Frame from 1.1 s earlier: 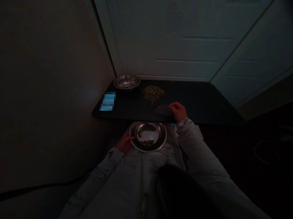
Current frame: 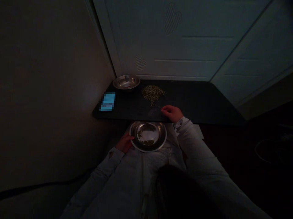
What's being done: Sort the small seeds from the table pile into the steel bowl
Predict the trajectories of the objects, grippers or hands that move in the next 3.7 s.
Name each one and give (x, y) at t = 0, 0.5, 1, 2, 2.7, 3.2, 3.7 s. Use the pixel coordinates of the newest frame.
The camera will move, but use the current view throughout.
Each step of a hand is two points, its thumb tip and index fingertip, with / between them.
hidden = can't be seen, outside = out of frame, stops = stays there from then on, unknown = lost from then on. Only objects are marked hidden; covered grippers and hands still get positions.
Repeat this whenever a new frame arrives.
translucent plastic scraper card: (155, 112) (154, 113) (153, 113) (166, 103) (161, 105) (159, 105) (165, 108)
right hand: (161, 111)/(161, 111) (160, 113)/(159, 113) (158, 111)/(158, 111) (172, 101)/(172, 103) (166, 103)/(165, 103) (166, 104)/(165, 104) (171, 106)/(172, 106)

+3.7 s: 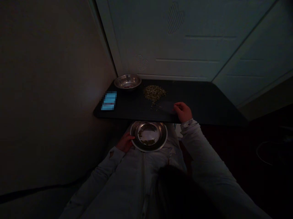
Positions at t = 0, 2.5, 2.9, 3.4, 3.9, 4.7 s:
translucent plastic scraper card: (167, 108) (162, 112) (163, 111) (162, 110) (162, 112) (153, 113)
right hand: (173, 106)/(173, 106) (168, 110)/(168, 111) (169, 109)/(169, 109) (169, 109)/(169, 109) (169, 110)/(169, 111) (159, 113)/(158, 113)

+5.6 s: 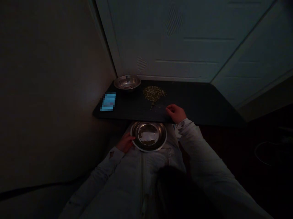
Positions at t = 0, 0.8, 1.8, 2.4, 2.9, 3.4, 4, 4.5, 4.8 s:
translucent plastic scraper card: (160, 111) (158, 108) (158, 111) (155, 113) (153, 115) (156, 110) (161, 110) (161, 107) (159, 106)
right hand: (166, 109)/(166, 110) (163, 107)/(163, 106) (163, 109)/(163, 109) (160, 111)/(160, 111) (158, 114)/(157, 114) (162, 109)/(162, 109) (167, 108)/(167, 108) (166, 106)/(166, 105) (165, 106)/(165, 105)

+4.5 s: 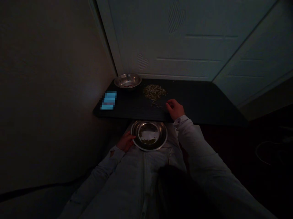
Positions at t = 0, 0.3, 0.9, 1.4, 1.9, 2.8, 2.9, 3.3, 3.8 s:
translucent plastic scraper card: (161, 105) (159, 105) (159, 105) (156, 105) (157, 104) (155, 106) stops
right hand: (166, 104)/(166, 104) (165, 105)/(165, 104) (165, 104)/(164, 103) (162, 103)/(161, 102) (163, 103)/(161, 103) (161, 105)/(159, 104) (161, 105)/(159, 104) stops

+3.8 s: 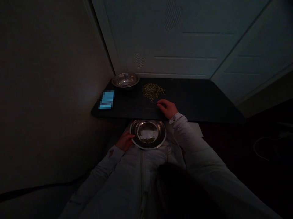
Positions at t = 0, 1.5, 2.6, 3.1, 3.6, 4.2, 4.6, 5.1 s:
translucent plastic scraper card: (152, 106) (148, 112) (148, 113) (147, 112) (148, 112) (147, 112) (148, 112) (149, 110)
right hand: (158, 105)/(156, 104) (153, 110)/(152, 109) (153, 110)/(152, 109) (154, 110)/(153, 109) (153, 110)/(152, 109) (153, 110)/(152, 109) (153, 110)/(152, 109) (155, 108)/(154, 107)

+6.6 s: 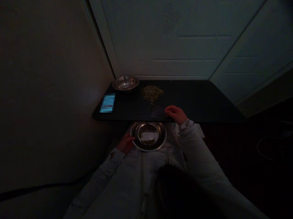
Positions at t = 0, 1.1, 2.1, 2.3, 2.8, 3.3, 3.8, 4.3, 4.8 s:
translucent plastic scraper card: (158, 113) (150, 114) (149, 115) (149, 115) (153, 110) (162, 101) (164, 101) (161, 103) (161, 103)
right hand: (164, 111)/(165, 112) (156, 112)/(155, 112) (155, 113)/(154, 113) (155, 114)/(154, 113) (158, 109)/(157, 108) (167, 99)/(166, 100) (170, 100)/(170, 100) (167, 102)/(167, 101) (167, 102)/(166, 102)

